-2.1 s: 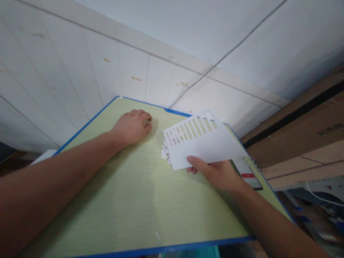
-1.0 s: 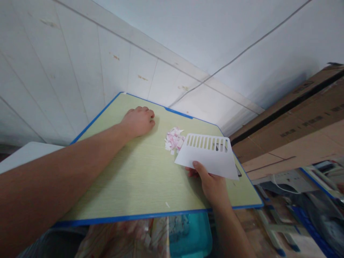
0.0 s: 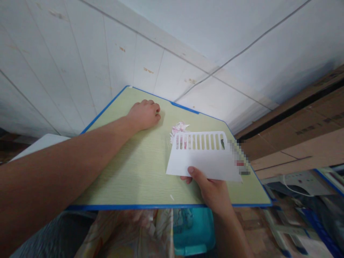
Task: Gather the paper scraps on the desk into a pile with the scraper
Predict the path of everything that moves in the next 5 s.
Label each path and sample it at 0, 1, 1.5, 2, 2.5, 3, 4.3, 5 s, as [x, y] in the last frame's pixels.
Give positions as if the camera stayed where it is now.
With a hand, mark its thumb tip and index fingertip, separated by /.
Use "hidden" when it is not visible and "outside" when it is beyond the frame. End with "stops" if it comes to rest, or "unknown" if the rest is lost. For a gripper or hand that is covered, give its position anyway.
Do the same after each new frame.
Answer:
white slotted plastic scraper: [202, 155] [193, 165] [203, 160] [209, 167] [214, 169] [216, 161] [209, 145] [213, 146]
thin white paper sliver: [172, 197] [172, 197] [172, 197] [180, 203] hidden hidden hidden hidden
left hand: [157, 114]/[158, 113] [157, 114]/[158, 113] [157, 114]/[158, 113] [157, 114]/[157, 112] [157, 113]/[157, 111] [156, 112]/[154, 110] [151, 112]/[149, 111] [130, 127]/[125, 120]
right hand: [188, 167]/[189, 183] [181, 182]/[183, 192] [190, 175]/[193, 190] [198, 182]/[202, 191] [206, 183]/[208, 187] [205, 172]/[206, 183] [196, 153]/[195, 163] [198, 148]/[198, 148]

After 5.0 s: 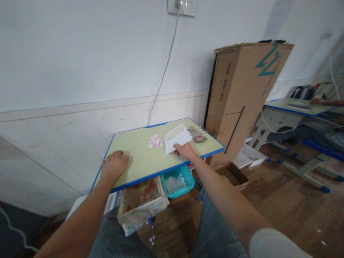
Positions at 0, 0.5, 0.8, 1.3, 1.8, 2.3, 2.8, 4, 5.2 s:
white slotted plastic scraper: [177, 138] [180, 142] [180, 141] [179, 143] [178, 145] [178, 145] [174, 132] [173, 135] [174, 139]
small white paper scrap: hidden hidden hidden hidden hidden hidden hidden [163, 152] [167, 159]
right hand: [169, 144]/[171, 145] [174, 149]/[175, 151] [172, 146]/[174, 145] [172, 146]/[174, 148] [177, 151]/[177, 149] [177, 152]/[178, 150] [165, 139]/[168, 138] [165, 140]/[167, 139] [170, 146]/[172, 147]

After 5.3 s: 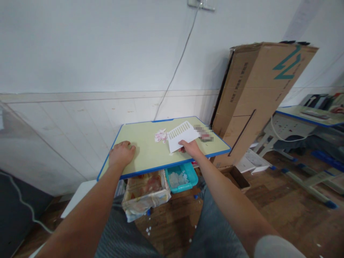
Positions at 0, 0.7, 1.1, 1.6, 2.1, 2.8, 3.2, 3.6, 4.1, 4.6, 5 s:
white slotted plastic scraper: [182, 136] [183, 138] [182, 140] [182, 140] [183, 140] [170, 124] [173, 125] [173, 126] [175, 125] [175, 125] [173, 127]
small white paper scrap: [171, 153] [172, 156] [174, 159] [175, 161] hidden hidden hidden hidden hidden hidden hidden
left hand: [132, 146]/[129, 145] [132, 146]/[129, 145] [132, 146]/[129, 145] [132, 146]/[129, 145] [132, 146]/[130, 145] [140, 130]/[140, 129] [142, 130]/[144, 128] stops
right hand: [178, 143]/[179, 144] [180, 146]/[181, 147] [181, 146]/[182, 145] [181, 146]/[182, 144] [182, 146]/[183, 144] [166, 132]/[169, 136] [167, 134]/[171, 140] [168, 136]/[172, 141] [170, 134]/[172, 140] [170, 135]/[173, 141] [167, 137]/[171, 143]

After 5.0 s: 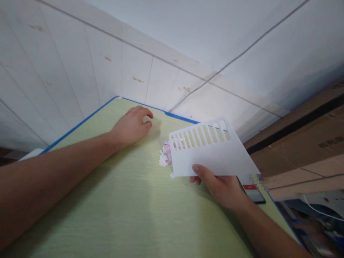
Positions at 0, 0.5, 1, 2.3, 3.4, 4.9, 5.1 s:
white slotted plastic scraper: [210, 150] [207, 153] [243, 142] [204, 215] [230, 156] [160, 128] [167, 133]
pile of pink and white paper scraps: [167, 153] [167, 153] [167, 153] [167, 153] [167, 153] [154, 163] [161, 165]
square white paper scrap: [172, 175] [168, 180] [168, 195] outside hidden hidden hidden
left hand: [147, 122]/[152, 120] [149, 127]/[152, 122] [150, 128]/[152, 125] [151, 127]/[153, 124] [151, 126]/[153, 124] [131, 107]/[138, 104] [129, 105]/[135, 100]
right hand: [189, 166]/[192, 183] [189, 170]/[192, 187] [219, 149]/[221, 153] [179, 232]/outside [213, 163]/[216, 164] [153, 140]/[155, 142] [160, 143]/[161, 144]

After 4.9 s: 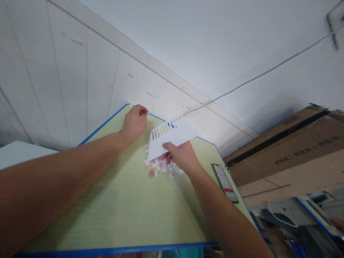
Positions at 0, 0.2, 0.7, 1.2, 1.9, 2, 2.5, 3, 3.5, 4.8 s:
white slotted plastic scraper: [170, 137] [173, 141] [172, 151] [204, 151] [196, 147] [200, 147] [196, 148] [196, 149] [195, 148] [188, 153]
pile of pink and white paper scraps: [162, 164] [166, 166] [170, 168] [175, 170] stops
left hand: [143, 116]/[148, 113] [141, 114]/[147, 110] [143, 115]/[149, 112] [149, 121]/[155, 120] [150, 124]/[155, 123] stops
right hand: [163, 146]/[165, 148] [166, 149]/[167, 149] [162, 162]/[167, 166] [191, 158]/[192, 166] [181, 157]/[184, 166] [185, 155]/[186, 164] [182, 161]/[186, 170] [184, 160]/[186, 170] [181, 158]/[184, 168] [175, 161]/[180, 171]

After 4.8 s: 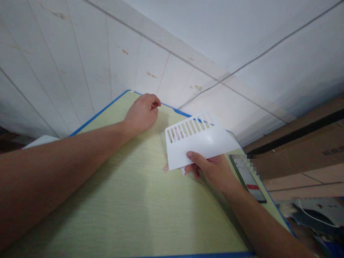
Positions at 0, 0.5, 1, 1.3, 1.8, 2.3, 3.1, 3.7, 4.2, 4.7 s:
white slotted plastic scraper: [198, 142] [191, 143] [187, 145] [177, 148] [161, 149] [170, 141] [197, 139] [203, 139] [198, 142] [213, 169]
left hand: [153, 111]/[159, 109] [149, 105]/[154, 102] [149, 105]/[155, 103] [149, 105]/[154, 103] [142, 99]/[148, 95] [140, 97]/[143, 92] [143, 100]/[147, 95] [145, 101]/[148, 97] [146, 102]/[150, 98] [141, 127]/[143, 122]
right hand: [181, 153]/[188, 164] [175, 156]/[182, 167] [173, 159]/[180, 163] [164, 162]/[171, 168] [142, 168]/[151, 168] [164, 164]/[165, 172] [184, 154]/[191, 164] [186, 153]/[191, 164] [182, 163]/[189, 172] [193, 181]/[192, 197]

